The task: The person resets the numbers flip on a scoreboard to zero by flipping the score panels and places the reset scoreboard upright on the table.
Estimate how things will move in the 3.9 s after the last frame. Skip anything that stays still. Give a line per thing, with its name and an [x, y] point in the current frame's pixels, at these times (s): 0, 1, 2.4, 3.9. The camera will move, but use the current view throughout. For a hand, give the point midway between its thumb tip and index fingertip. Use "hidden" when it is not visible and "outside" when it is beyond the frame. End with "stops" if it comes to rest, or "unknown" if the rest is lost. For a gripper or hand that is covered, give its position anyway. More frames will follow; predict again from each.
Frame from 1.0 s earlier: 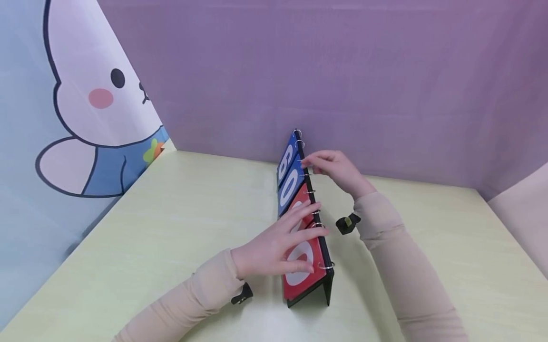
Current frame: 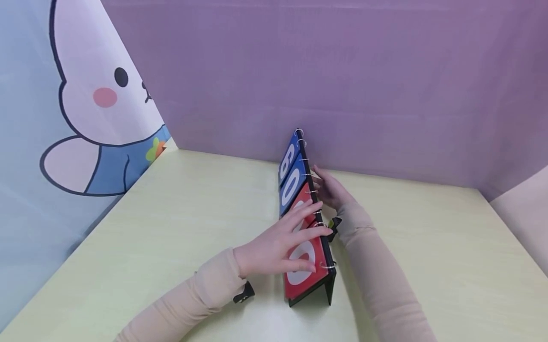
right hand: [312, 167] [330, 170] [346, 149] [292, 147]

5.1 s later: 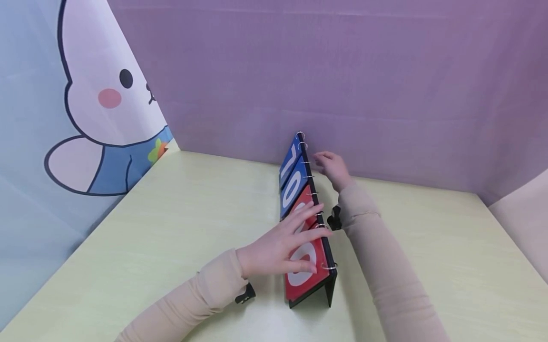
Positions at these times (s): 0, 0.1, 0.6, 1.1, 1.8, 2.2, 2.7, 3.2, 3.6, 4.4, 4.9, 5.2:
right hand: [312, 156] [312, 161] [304, 171] [309, 175] [317, 175] [327, 177] [334, 169] [339, 167] [342, 161] [349, 125] [330, 114] [313, 124]

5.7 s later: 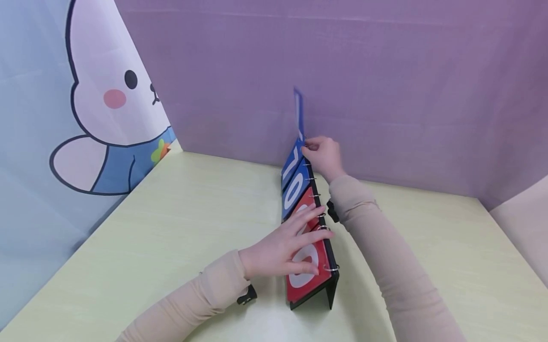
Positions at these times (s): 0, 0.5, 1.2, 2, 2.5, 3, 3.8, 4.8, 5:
right hand: [301, 145] [297, 152] [297, 151] [308, 169] [309, 173] [313, 177] [319, 175] [327, 177] [330, 176]

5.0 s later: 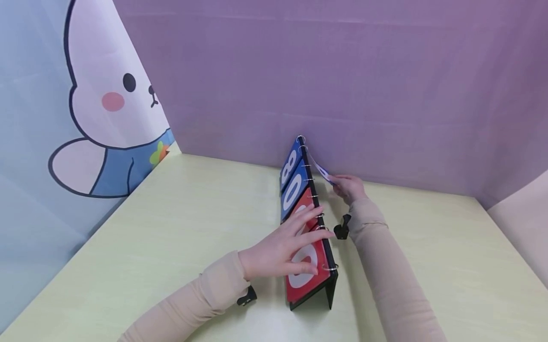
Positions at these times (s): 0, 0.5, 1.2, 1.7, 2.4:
right hand: [329, 178] [340, 168] [356, 128] [314, 137] [304, 139]

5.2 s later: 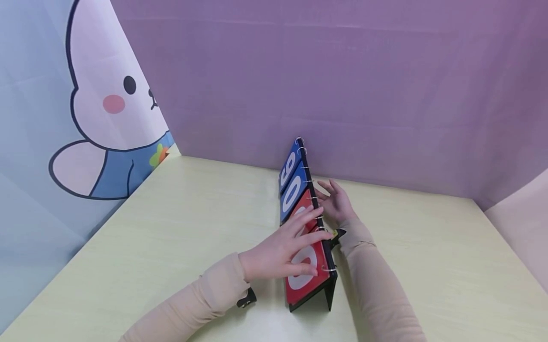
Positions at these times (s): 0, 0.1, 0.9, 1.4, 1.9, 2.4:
right hand: [323, 180] [324, 181] [318, 178] [320, 176] [337, 169] [351, 140]

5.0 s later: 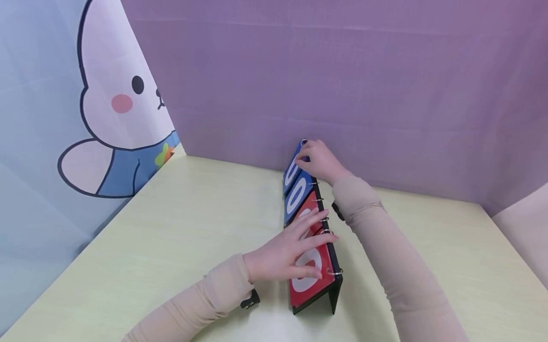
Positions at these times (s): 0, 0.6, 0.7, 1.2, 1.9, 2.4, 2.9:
flip scoreboard with blue and red number cards: [310, 226] [310, 227] [311, 227] [310, 226] [313, 222] [307, 197] [306, 195]
left hand: [328, 257] [328, 257] [327, 252] [295, 171] [312, 171] [287, 166] [238, 151]
right hand: [295, 162] [319, 187] [320, 193] [322, 223] [324, 220] [352, 189] [384, 184]

